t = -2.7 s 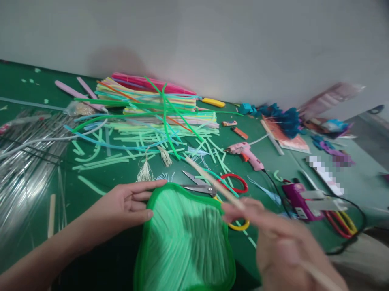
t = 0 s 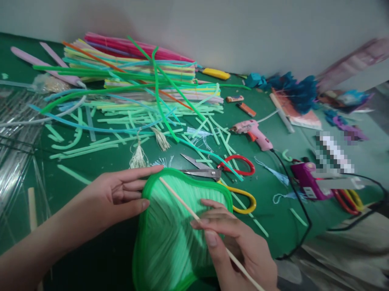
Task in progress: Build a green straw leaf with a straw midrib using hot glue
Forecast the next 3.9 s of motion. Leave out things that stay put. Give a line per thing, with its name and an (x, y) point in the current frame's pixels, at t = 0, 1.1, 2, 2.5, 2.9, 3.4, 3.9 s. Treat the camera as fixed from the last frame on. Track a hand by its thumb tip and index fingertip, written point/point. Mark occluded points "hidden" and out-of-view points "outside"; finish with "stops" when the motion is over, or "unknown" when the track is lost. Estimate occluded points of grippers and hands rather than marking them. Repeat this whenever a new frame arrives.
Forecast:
thin wooden stick: (205, 227) (198, 231) (199, 231) (203, 231) (204, 231) (221, 230) (313, 155)
right hand: (209, 232)/(200, 227) (203, 235)/(189, 234) (202, 236)/(191, 231) (210, 237)/(194, 232) (211, 237)/(194, 232) (231, 240)/(217, 241) (279, 163)/(268, 149)

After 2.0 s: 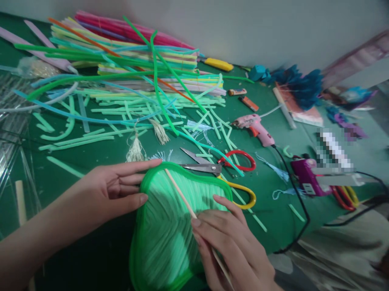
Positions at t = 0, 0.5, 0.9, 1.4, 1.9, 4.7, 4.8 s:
green leaf with dark green rim and wire stem: (178, 226) (178, 226) (178, 226) (180, 229) (185, 230) stops
thin wooden stick: (199, 227) (203, 227) (203, 227) (222, 226) (325, 149) (215, 128) (215, 128)
left hand: (154, 192)/(160, 161) (155, 191)/(161, 160) (154, 195)/(162, 161) (157, 197)/(162, 162) (154, 194)/(158, 161) (153, 199)/(161, 163) (153, 202)/(161, 163)
right hand: (202, 231)/(190, 227) (209, 233)/(193, 228) (210, 233)/(194, 227) (231, 236)/(218, 237) (283, 158)/(273, 143) (300, 171)/(279, 154) (231, 198)/(223, 170)

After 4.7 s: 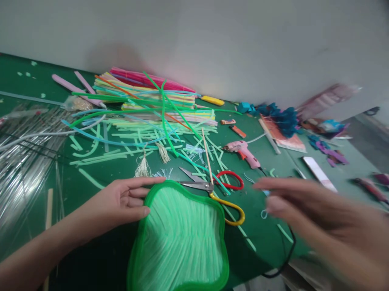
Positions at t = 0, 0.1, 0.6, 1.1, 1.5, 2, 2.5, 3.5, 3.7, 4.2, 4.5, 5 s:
green leaf with dark green rim and wire stem: (180, 240) (181, 239) (179, 240) (178, 241) (178, 241) (178, 240) (179, 237) (175, 239) (176, 239) (176, 240) (175, 240) (155, 221)
left hand: (157, 208)/(163, 179) (157, 210)/(163, 179) (157, 208)/(164, 180) (156, 211)/(163, 179) (155, 213)/(164, 179) (156, 210)/(164, 180) (157, 210)/(164, 180) (157, 211)/(159, 207) (157, 212)/(158, 211) (157, 209)/(158, 211) (157, 202)/(163, 199) (140, 170)/(140, 161)
right hand: (259, 189)/(246, 177) (216, 209)/(211, 187) (186, 212)/(182, 184) (179, 225)/(174, 230) (184, 222)/(184, 232) (223, 261)/(232, 277) (211, 182)/(213, 210) (168, 182)/(163, 180) (170, 181)/(164, 179) (161, 188)/(164, 185) (163, 180)/(164, 182) (211, 194)/(200, 181)

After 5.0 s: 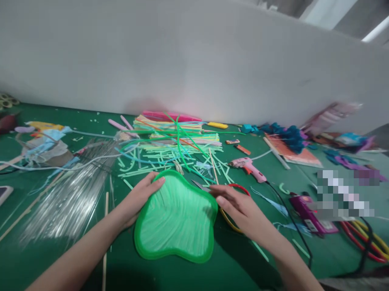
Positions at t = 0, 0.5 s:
green leaf with dark green rim and wire stem: (176, 218) (167, 174)
left hand: (166, 179)/(164, 174) (133, 161)/(144, 156)
right hand: (216, 196)/(209, 189) (236, 216)/(213, 210)

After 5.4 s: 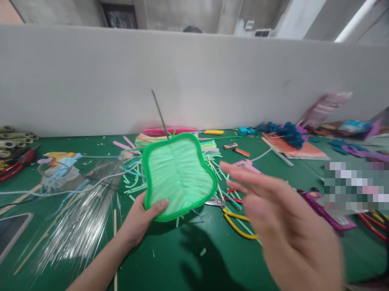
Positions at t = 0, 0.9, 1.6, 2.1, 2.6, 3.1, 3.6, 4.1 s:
green leaf with dark green rim and wire stem: (178, 178) (199, 206) (182, 229) (183, 234) (182, 239) (194, 247) (202, 243) (206, 239)
left hand: (167, 199)/(166, 188) (179, 223)/(180, 213) (166, 193)/(173, 199) (165, 193)/(168, 197) (166, 196)/(164, 208) (167, 195)/(167, 206) (168, 203)/(160, 214) (135, 177)/(135, 177)
right hand: (224, 228)/(217, 204) (188, 165)/(178, 162) (167, 189)/(167, 188) (184, 188)/(187, 184) (181, 195)/(182, 195) (178, 198)/(181, 198) (184, 196)/(185, 197) (193, 190)/(193, 190)

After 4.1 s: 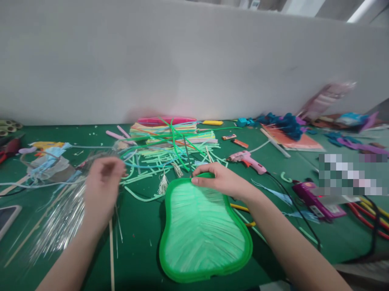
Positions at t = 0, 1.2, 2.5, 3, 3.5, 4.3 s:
green leaf with dark green rim and wire stem: (204, 229) (169, 165) (159, 156) (158, 153) (156, 151) (161, 157)
left hand: (129, 167)/(129, 168) (143, 168)/(161, 165) (127, 169)/(151, 161) (124, 170)/(149, 159) (124, 170)/(148, 160) (126, 165)/(143, 155)
right hand: (191, 181)/(191, 181) (156, 170)/(155, 168) (151, 200)/(153, 192) (151, 199)/(152, 197) (148, 197)/(144, 196) (191, 183)/(204, 163)

